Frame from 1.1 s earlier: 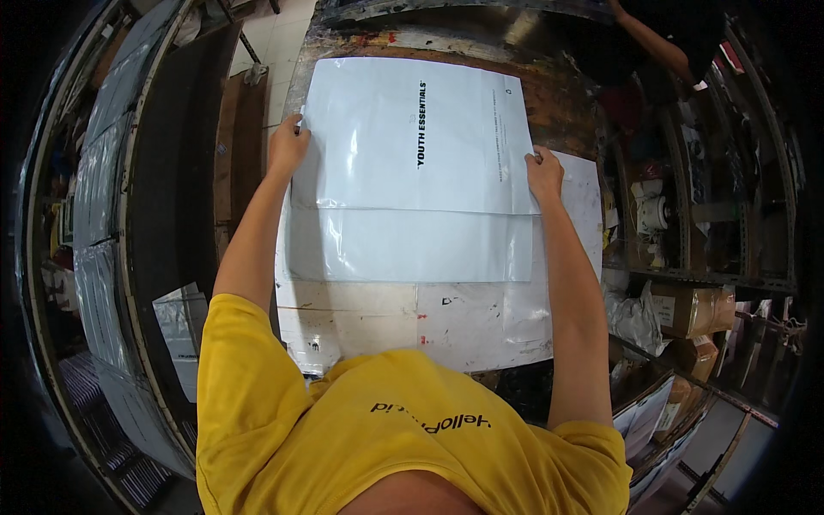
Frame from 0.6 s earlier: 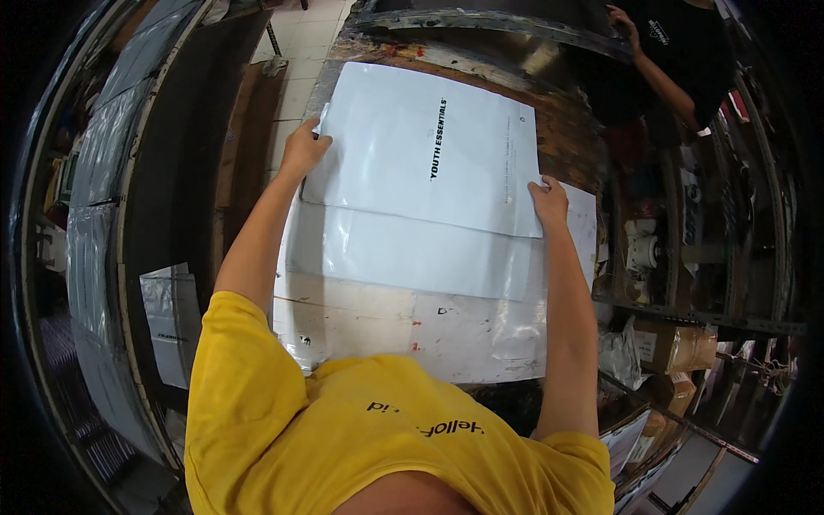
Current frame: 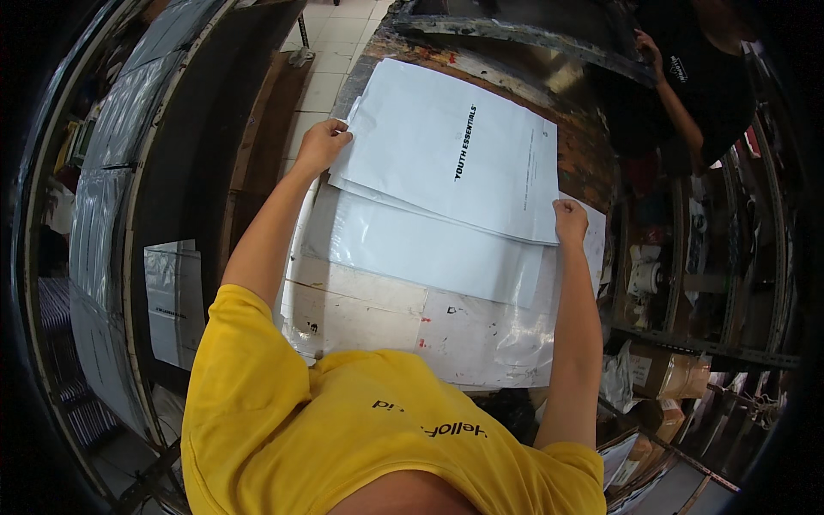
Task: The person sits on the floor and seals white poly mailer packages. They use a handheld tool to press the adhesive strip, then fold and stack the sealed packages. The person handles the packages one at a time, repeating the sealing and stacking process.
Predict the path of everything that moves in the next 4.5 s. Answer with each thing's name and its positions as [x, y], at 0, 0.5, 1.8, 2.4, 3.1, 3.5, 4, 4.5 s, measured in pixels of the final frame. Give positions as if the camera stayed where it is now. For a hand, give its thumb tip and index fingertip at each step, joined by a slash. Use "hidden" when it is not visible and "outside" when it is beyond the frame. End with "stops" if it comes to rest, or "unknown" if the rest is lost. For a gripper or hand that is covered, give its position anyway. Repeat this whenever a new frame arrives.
stack of white printed poly mailers: [451, 152] [449, 153] [467, 135] stops
white Youth Essentials poly mailers: hidden hidden [556, 494] [556, 494] [556, 494] [545, 496] [541, 498] [526, 514]
left hand: [348, 139]/[343, 129] [347, 147]/[342, 131] [490, 280]/[499, 271] [397, 397]/[406, 392] [385, 401]/[390, 395] [395, 390]/[393, 383] [402, 390]/[397, 384] [411, 397]/[399, 391]
right hand: [555, 203]/[559, 204] [554, 204]/[558, 203] [492, 424]/[496, 419] [482, 447]/[486, 445] [530, 499]/[536, 506] [528, 504]/[535, 506] [531, 508]/[538, 509] outside

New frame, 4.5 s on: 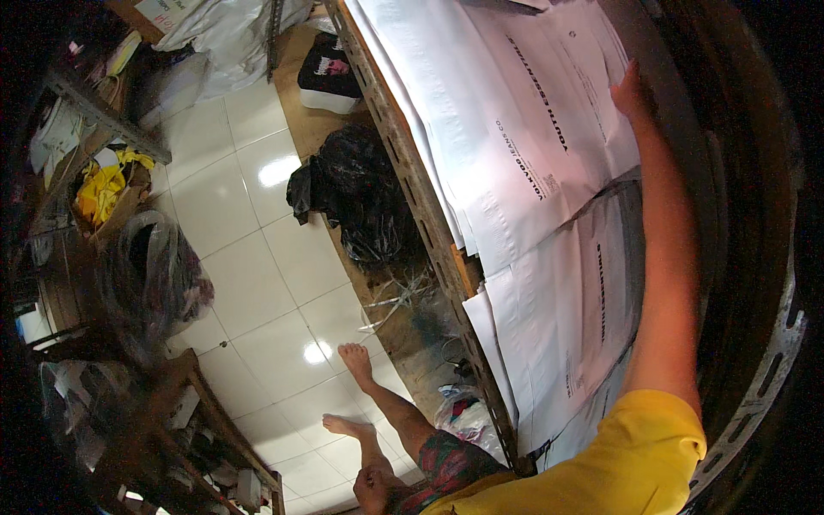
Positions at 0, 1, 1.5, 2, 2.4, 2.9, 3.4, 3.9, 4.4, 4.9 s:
left hand: [380, 469]/[382, 467] outside outside outside outside outside outside outside outside outside
right hand: [615, 84]/[631, 62] [368, 501]/[355, 489] outside [396, 513]/[393, 506] outside outside outside outside outside outside

